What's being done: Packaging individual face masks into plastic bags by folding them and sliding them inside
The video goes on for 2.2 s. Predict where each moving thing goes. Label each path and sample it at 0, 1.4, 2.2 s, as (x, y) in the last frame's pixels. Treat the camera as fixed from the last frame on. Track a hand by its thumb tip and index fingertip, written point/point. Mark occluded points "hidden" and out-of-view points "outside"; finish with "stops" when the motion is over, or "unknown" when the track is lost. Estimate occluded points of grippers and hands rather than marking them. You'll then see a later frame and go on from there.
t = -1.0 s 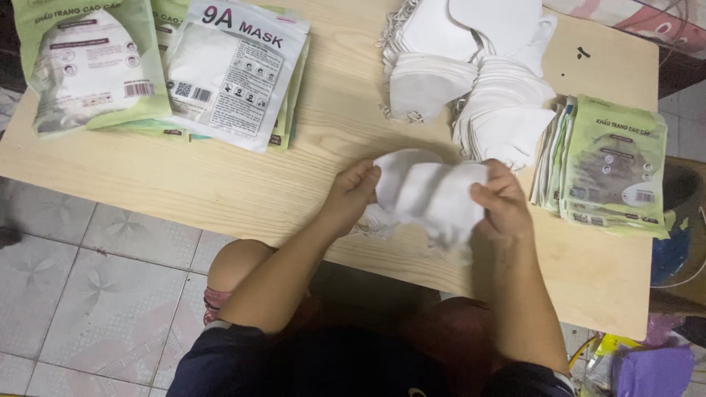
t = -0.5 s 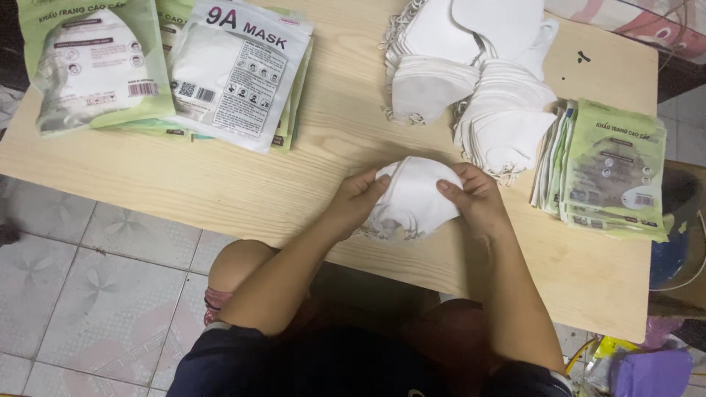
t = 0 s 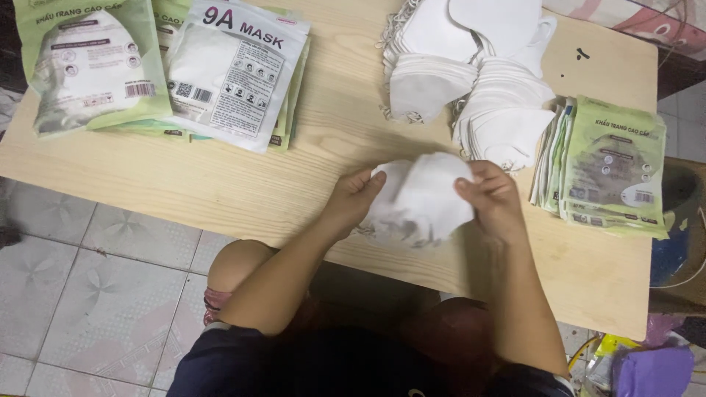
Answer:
bunch of white face masks: (424, 198) (405, 200) (355, 153)
left hand: (380, 174)/(391, 177) (385, 179)/(394, 183) (320, 136)/(330, 127)
right hand: (456, 181)/(460, 170) (432, 173)/(432, 175) (386, 203)/(404, 166)

